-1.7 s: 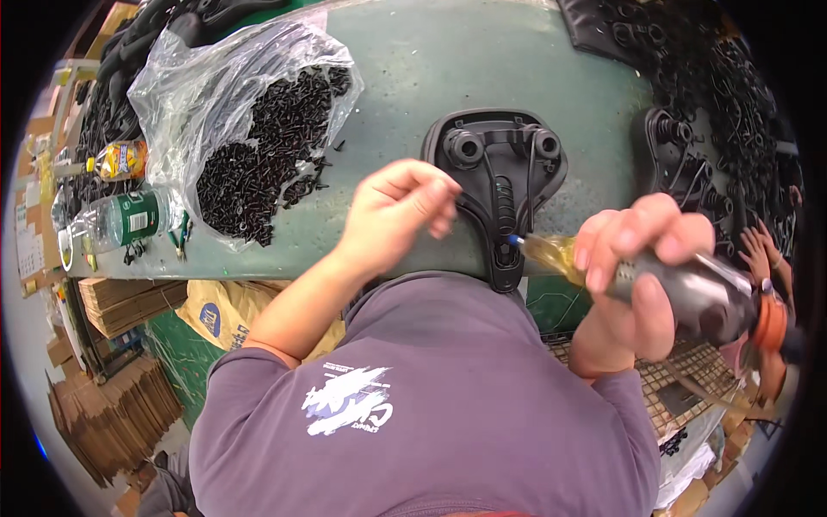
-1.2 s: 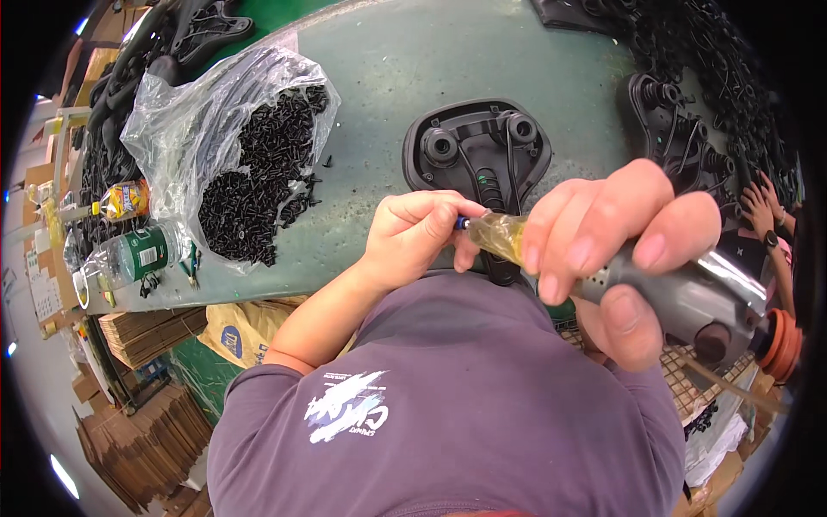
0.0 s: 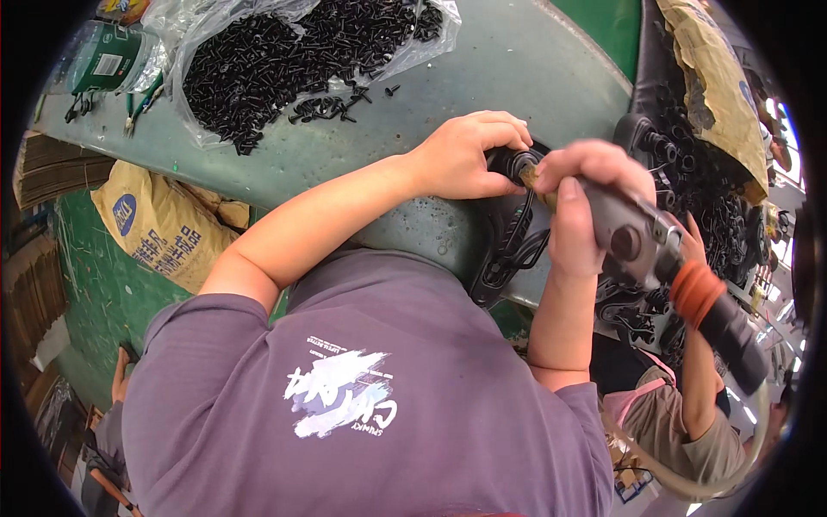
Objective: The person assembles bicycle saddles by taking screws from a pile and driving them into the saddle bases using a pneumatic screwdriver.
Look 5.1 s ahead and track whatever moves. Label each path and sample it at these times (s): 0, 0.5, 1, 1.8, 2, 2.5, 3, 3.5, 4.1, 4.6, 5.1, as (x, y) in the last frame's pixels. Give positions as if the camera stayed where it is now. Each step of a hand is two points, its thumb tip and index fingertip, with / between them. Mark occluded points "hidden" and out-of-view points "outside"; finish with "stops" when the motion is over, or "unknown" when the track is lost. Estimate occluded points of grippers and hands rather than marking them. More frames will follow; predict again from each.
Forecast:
pneumatic screwdriver: (627, 235) (654, 340) (653, 401) (661, 378) (656, 358) (646, 289) (683, 359) (639, 229) (588, 289) (664, 394) (664, 361)
black bicycle saddle: (514, 213) (511, 222) (511, 222) (515, 236) (516, 242) (510, 240) (534, 162) hidden hidden hidden hidden
black bicycle saddle: (646, 153) (646, 153) (646, 153) (646, 153) (646, 153) (646, 153) (646, 153) (646, 153) (547, 214) (564, 223) (534, 210)
left hand: (510, 184)/(520, 155) (386, 101)/(387, 92) (531, 280)/(555, 271) (519, 206)/(537, 184) (518, 212)/(535, 189) (525, 219)/(539, 191) (534, 129)/(547, 99) (369, 77)/(362, 52) (414, 91)/(404, 94) (519, 247)/(531, 245) (504, 191)/(545, 146)
right hand: (563, 177)/(587, 175) (632, 329)/(676, 313) (635, 419)/(670, 413) (648, 345)/(676, 347) (635, 318)/(668, 319) (606, 235)/(632, 242) (678, 331)/(702, 320) (625, 209)/(630, 203) (554, 293)/(562, 275) (639, 397)/(680, 384) (642, 322)/(679, 317)

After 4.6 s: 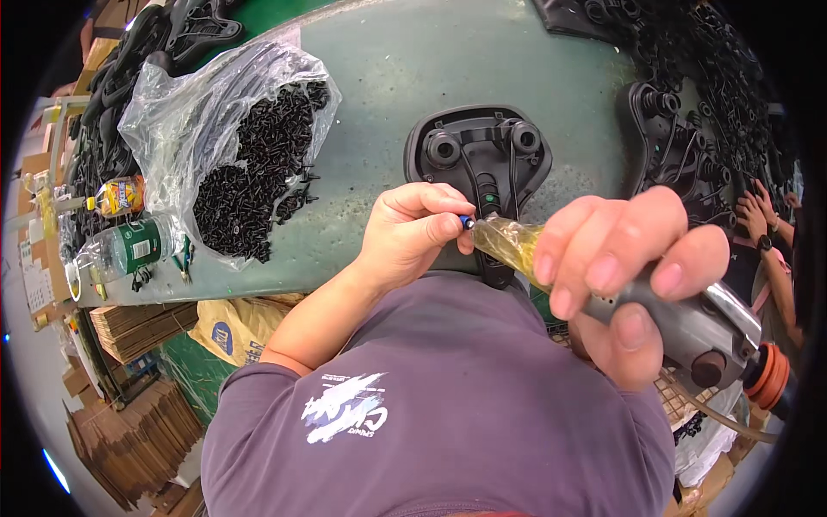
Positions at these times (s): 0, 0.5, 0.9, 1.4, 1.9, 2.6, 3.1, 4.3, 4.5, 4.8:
pneumatic screwdriver: (659, 310) (634, 255) (552, 212) (499, 159) (504, 190) (454, 148) (542, 259) (694, 305) (694, 285) (683, 263)
black bicycle saddle: (481, 168) (478, 172) (479, 177) (480, 182) (485, 183) (493, 192) (474, 183) (474, 183) (474, 183) (477, 191)
left hand: (448, 220)/(460, 211) (446, 174)/(437, 114) (449, 161)/(434, 120) (460, 170)/(446, 132) (461, 166)/(448, 129) (471, 162)/(451, 130) (361, 186)/(343, 178) (481, 214)/(493, 219) (467, 180)/(458, 95) (468, 163)/(467, 121)
right hand: (622, 330)/(675, 282) (561, 222)/(604, 177) (474, 186)/(497, 149) (433, 147)/(453, 139) (449, 171)/(455, 130) (412, 144)/(420, 112) (538, 267)/(551, 204) (655, 329)/(710, 297) (666, 298)/(743, 244) (638, 227)/(681, 194)

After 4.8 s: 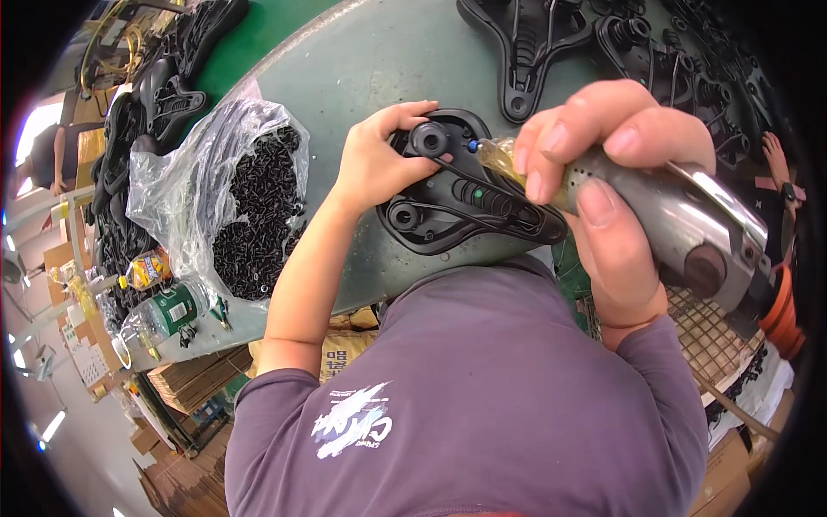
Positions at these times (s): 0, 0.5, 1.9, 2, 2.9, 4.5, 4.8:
pneumatic screwdriver: (653, 226) (538, 180) (469, 99) (465, 74) (644, 113) (508, 356) (527, 365)
black bicycle saddle: (459, 185) (454, 197) (469, 183) (466, 187) (276, 67) hidden hidden
left hand: (440, 161)/(427, 120) (444, 164)/(436, 122) (459, 148)/(448, 108) (457, 152)/(446, 112) (239, 69)/(227, 66) (392, 278)/(403, 256) (400, 273)/(414, 261)
right hand: (586, 193)/(621, 137) (460, 162)/(448, 127) (407, 118)/(379, 75) (409, 98)/(376, 67) (593, 122)/(589, 91) (504, 363)/(494, 335) (494, 360)/(495, 341)

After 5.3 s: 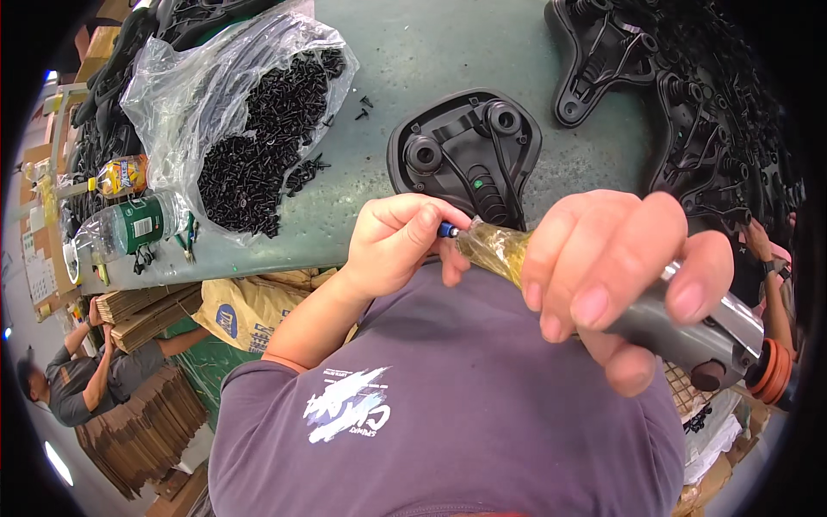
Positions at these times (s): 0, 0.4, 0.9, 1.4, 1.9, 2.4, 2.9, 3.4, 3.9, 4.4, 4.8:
pneumatic screwdriver: (659, 317) (602, 231) (467, 203) (446, 168) (629, 192) (709, 265) (711, 311) (687, 314) (650, 217) (588, 171) (599, 117)
black bicycle saddle: (468, 158) (467, 170) (478, 172) (475, 172) (478, 161) (478, 161) (478, 161) (478, 161) (480, 178) (481, 192) (484, 191)
left hand: (419, 218)/(460, 218) (432, 170)/(414, 131) (444, 170)/(427, 131) (443, 172)/(423, 137) (363, 122)/(349, 115) (458, 198)/(482, 178) (481, 221)/(505, 199) (484, 216)/(514, 143) (482, 147)/(490, 112) (493, 156)/(490, 125) (495, 154)/(495, 118)
right hand: (610, 373)/(686, 318) (529, 216)/(558, 160) (429, 189)/(445, 134) (389, 166)/(372, 141) (584, 203)/(616, 140) (689, 306)/(754, 269) (663, 323)/(724, 291) (650, 342)/(706, 325) (575, 174)/(610, 142) (523, 153)/(546, 121) (511, 109)/(508, 75)

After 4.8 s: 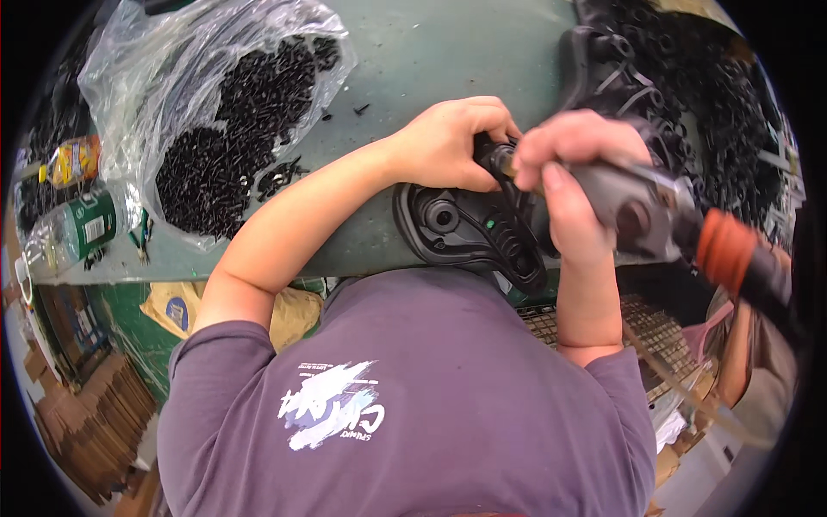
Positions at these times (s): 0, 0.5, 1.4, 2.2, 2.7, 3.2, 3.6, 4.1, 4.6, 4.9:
pneumatic screwdriver: (627, 207) (686, 292) (545, 177) (671, 359) (672, 342) (580, 267) (530, 200) (658, 314) (692, 369) (681, 381)
black bicycle saddle: (472, 217) outside hidden hidden hidden hidden hidden hidden hidden hidden
black bicycle saddle: (634, 165) (634, 165) (473, 181) (479, 168) (479, 168) (468, 182) (463, 187) (473, 173) stops
left hand: (489, 183)/(495, 146) outside (375, 145)/(370, 131) (445, 241)/(468, 227) (446, 168)/(401, 92) (457, 166)/(438, 136) (456, 161)/(443, 127) (345, 104)/(335, 97) (499, 237)/(524, 228) (509, 250)/(534, 218)
right hand: (539, 166)/(557, 143) (673, 260)/(684, 242) (514, 204)/(510, 178) (635, 363)/(698, 339) (631, 326)/(693, 316) (490, 221)/(529, 195) (436, 169)/(449, 165) (633, 303)/(695, 278) (660, 377)/(710, 372) (630, 377)/(688, 383)

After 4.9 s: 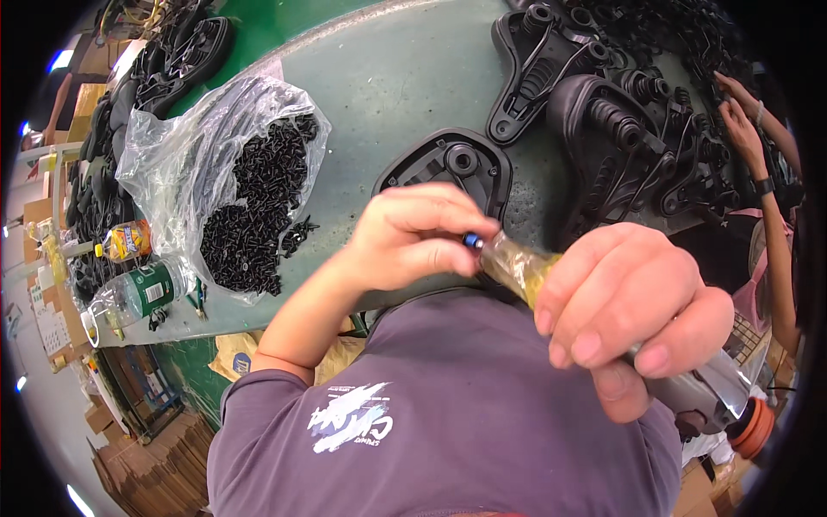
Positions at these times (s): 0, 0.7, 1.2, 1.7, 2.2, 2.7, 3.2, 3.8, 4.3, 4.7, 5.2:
pneumatic screwdriver: (653, 355) (520, 226) (664, 285) (642, 233) (513, 203) (601, 325) (572, 346) (544, 355) (429, 276) (405, 261) (369, 212)
black bicycle saddle: (448, 181) (447, 220) (413, 206) hidden hidden hidden hidden hidden hidden hidden hidden
black bicycle saddle: (601, 140) (601, 140) (601, 140) (601, 140) (424, 214) (424, 203) (424, 203) (424, 203) (442, 213) (450, 215) (445, 219)
left hand: (468, 254)/(485, 217) (465, 191)/(466, 158) (403, 175)/(414, 140) (307, 182)/(295, 177) (308, 171)/(299, 164) (371, 249)/(378, 223) (425, 283)/(434, 266) (439, 277)/(455, 267) (408, 203)/(386, 166) (416, 203)/(391, 172) (417, 203)/(389, 177)
right hand: (586, 359)/(652, 357) (455, 206)/(462, 193) (620, 273)/(662, 225) (610, 230)/(619, 212) (485, 237)/(477, 217) (596, 360)/(648, 309) (538, 359)/(570, 296) (513, 400)/(558, 335) (448, 261)/(389, 219) (410, 244)/(367, 205) (347, 199)/(337, 173)

